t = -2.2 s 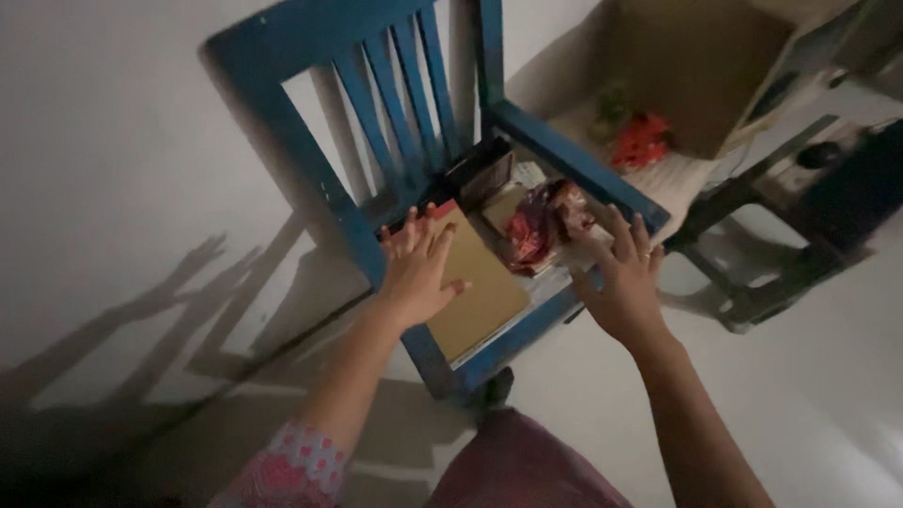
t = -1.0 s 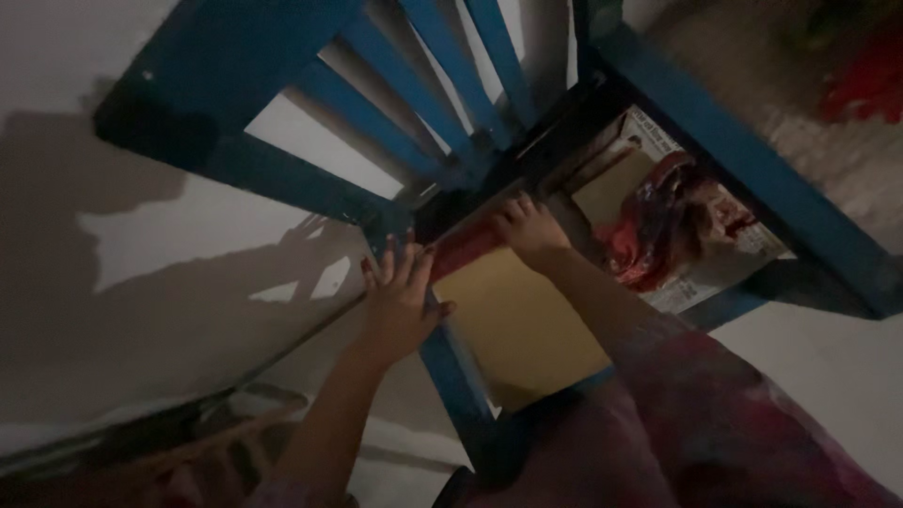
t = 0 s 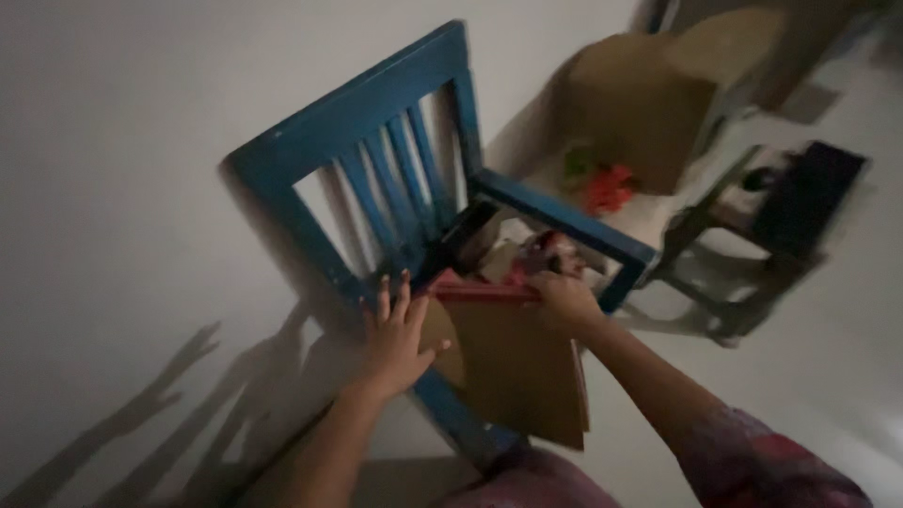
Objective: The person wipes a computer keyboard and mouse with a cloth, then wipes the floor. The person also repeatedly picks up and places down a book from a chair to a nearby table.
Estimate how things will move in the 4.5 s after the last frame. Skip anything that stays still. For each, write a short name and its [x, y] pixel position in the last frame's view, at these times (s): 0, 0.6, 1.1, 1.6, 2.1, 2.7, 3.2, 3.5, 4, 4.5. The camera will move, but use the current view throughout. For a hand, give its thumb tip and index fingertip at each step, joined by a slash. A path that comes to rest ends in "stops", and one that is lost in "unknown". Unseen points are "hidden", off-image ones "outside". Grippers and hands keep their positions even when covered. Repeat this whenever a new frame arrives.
brown notebook with red spine: [511, 360] outside outside outside outside outside outside outside outside outside
left hand: [446, 345]/[425, 292] [605, 293]/[610, 272] outside outside outside outside outside outside outside outside
right hand: [527, 304]/[527, 280] [694, 332]/[685, 298] outside outside outside outside outside outside outside outside

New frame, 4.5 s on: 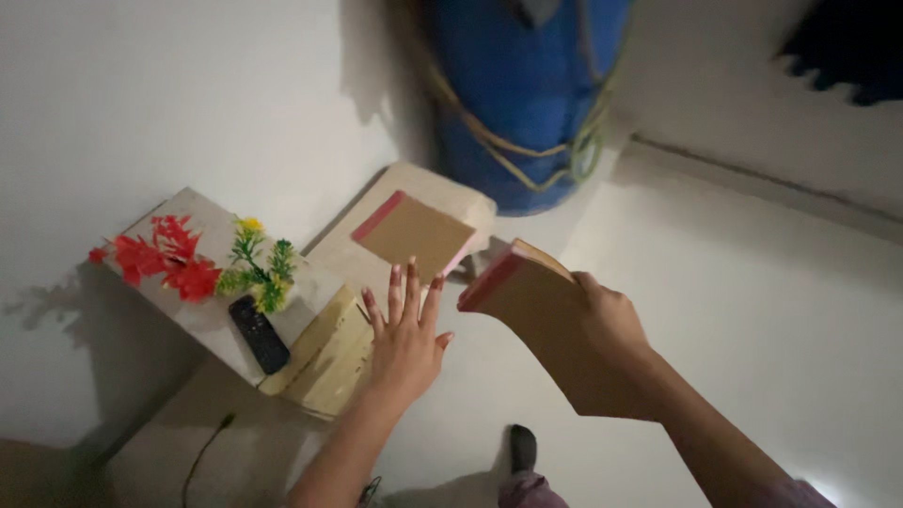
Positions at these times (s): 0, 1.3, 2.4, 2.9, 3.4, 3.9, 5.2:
brown notebook with red spine: [564, 332] [433, 265] stops
left hand: [451, 337]/[435, 275] [434, 304]/[399, 205] unknown
right hand: [580, 304]/[572, 273] [654, 187]/[674, 123] unknown

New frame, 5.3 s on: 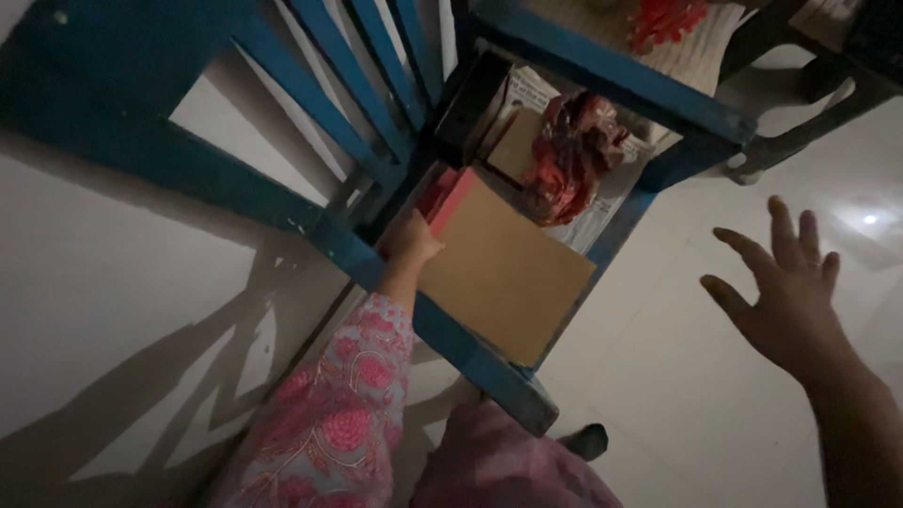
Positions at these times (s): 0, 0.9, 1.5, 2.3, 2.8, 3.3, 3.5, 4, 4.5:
brown notebook with red spine: [497, 268] outside outside outside outside outside outside outside outside
left hand: [441, 246]/[415, 220] outside outside outside outside outside outside outside outside
right hand: [706, 287]/[721, 237] outside outside unknown

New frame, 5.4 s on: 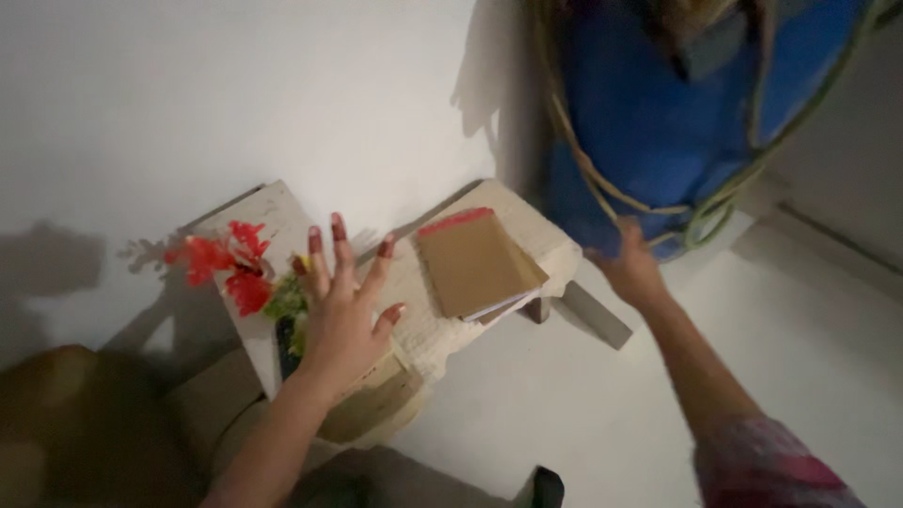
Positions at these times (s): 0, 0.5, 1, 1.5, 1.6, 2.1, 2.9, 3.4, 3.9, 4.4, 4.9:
left hand: [404, 301]/[392, 236] [373, 440]/[364, 269] unknown
right hand: [589, 252]/[625, 211] outside unknown

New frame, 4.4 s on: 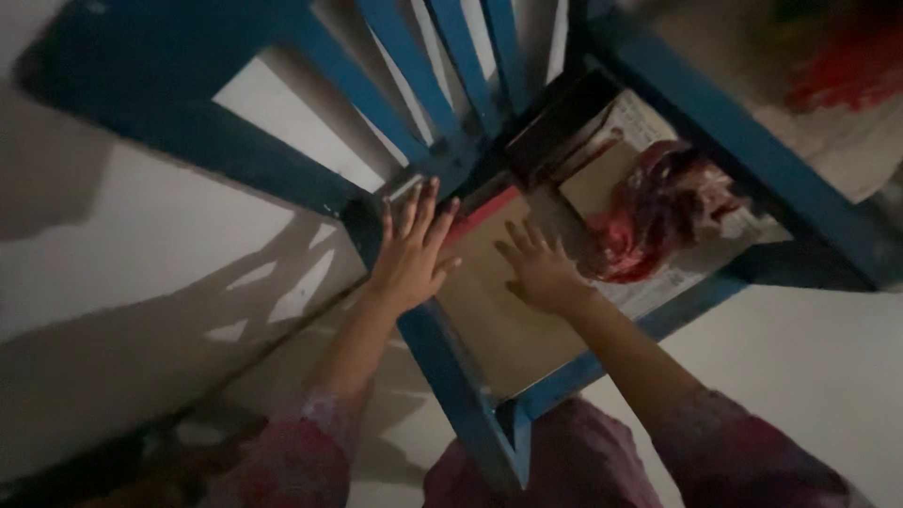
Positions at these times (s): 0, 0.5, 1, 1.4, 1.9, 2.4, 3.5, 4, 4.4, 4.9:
brown notebook with red spine: [505, 303] [503, 266] [512, 267] [515, 286] [665, 371] outside hidden hidden outside outside
left hand: [462, 261]/[455, 200] [449, 251]/[445, 203] [442, 242]/[442, 199] [451, 240]/[446, 195] [444, 267]/[430, 220] outside unknown
right hand: [509, 289]/[497, 242] [489, 235]/[486, 198] [497, 227]/[487, 201] [518, 240]/[514, 227] [740, 376]/[730, 359] outside unknown

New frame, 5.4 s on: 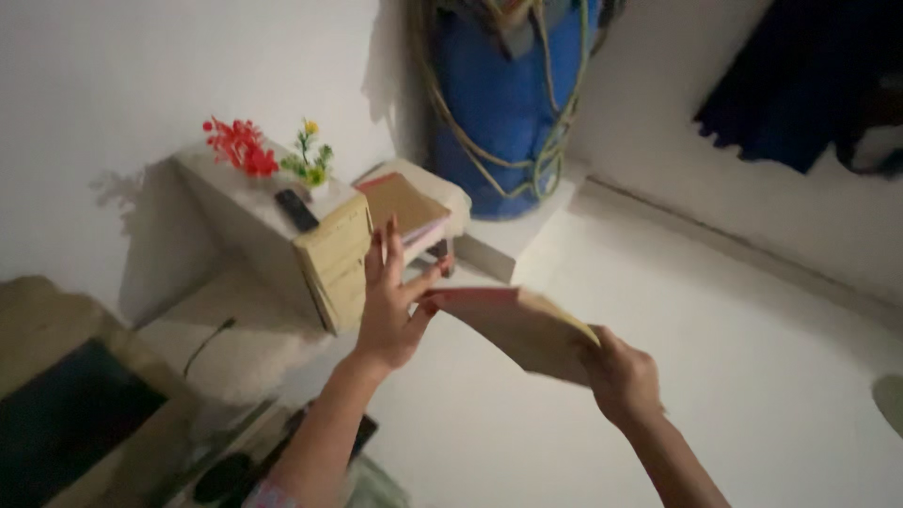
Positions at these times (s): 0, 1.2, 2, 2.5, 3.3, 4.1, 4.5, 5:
brown notebook with red spine: [525, 332] [397, 222] [397, 222] [397, 222] [397, 222] [397, 222] hidden hidden
left hand: [444, 299]/[451, 260] [387, 191]/[362, 154] [529, 223]/[536, 148] [577, 278]/[587, 179] outside/[149, 360] unknown
right hand: [580, 348]/[582, 329] [434, 143]/[450, 131] [582, 98]/[481, 98] [697, 175]/[553, 173] [694, 462]/[482, 442] unknown

